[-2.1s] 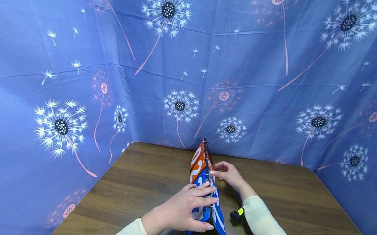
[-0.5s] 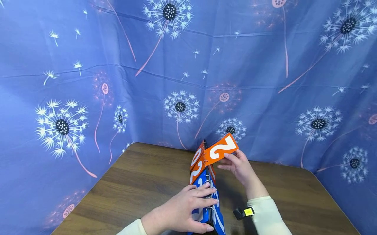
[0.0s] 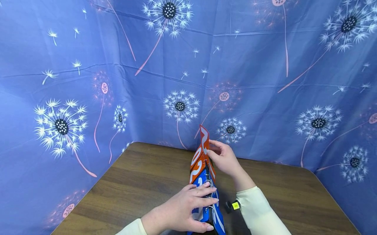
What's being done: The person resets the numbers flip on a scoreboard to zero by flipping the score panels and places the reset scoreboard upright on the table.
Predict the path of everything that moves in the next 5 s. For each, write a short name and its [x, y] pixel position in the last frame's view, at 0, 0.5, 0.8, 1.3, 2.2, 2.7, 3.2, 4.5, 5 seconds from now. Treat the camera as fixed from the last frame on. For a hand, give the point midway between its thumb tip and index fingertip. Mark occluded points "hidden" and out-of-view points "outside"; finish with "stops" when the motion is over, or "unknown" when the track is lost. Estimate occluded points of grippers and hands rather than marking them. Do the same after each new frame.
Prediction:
right hand: [209, 147] [200, 166] [201, 168] [209, 156] [216, 171] [226, 168] [236, 150] [200, 169] [200, 163]

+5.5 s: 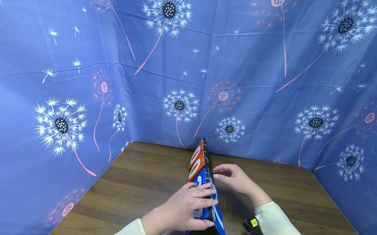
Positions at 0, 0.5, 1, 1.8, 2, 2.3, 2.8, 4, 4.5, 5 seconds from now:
left hand: [220, 216] [219, 209] [219, 198] [207, 143] [208, 146] [210, 147] [211, 150] unknown
right hand: [217, 175] [219, 185] [222, 189] [218, 181] [217, 183] [218, 184] [225, 183] [240, 160] [222, 156] [199, 169]

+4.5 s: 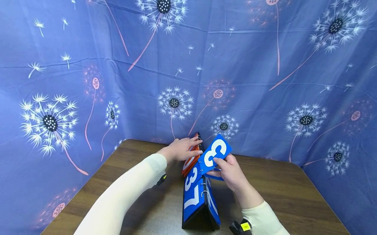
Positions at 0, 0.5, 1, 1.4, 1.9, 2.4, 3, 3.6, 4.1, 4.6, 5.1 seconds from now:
right hand: [217, 153] [195, 167] [198, 168] [198, 172] [197, 174] [198, 182] [211, 168] [211, 180] [220, 181] [235, 162] [225, 150]

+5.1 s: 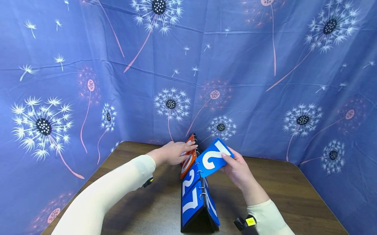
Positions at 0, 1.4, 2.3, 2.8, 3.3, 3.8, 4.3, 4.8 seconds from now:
flip scoreboard with orange and blue number cards: [196, 185] [194, 194] [196, 185] stops
right hand: [222, 151] [188, 187] [209, 169] [209, 180] [213, 183] [221, 176] [231, 157] [213, 150]

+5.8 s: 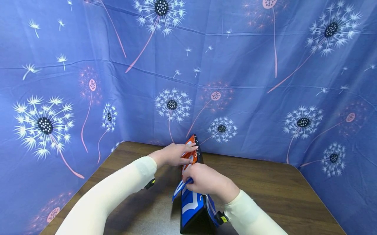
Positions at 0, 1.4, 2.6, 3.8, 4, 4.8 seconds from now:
flip scoreboard with orange and blue number cards: [194, 195] [196, 185] [196, 185] [196, 185] [196, 185] [194, 178]
right hand: [188, 186] [212, 206] [229, 195] [226, 171] [210, 170] [186, 209]

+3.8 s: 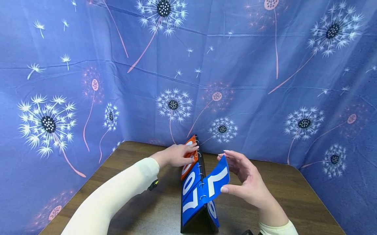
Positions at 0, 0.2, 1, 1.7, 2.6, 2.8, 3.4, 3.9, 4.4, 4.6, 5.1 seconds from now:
right hand: [227, 170] [211, 170] [187, 208] [189, 212] [211, 207] [211, 205] [216, 205] [228, 201] [239, 184] [239, 176] [211, 171]

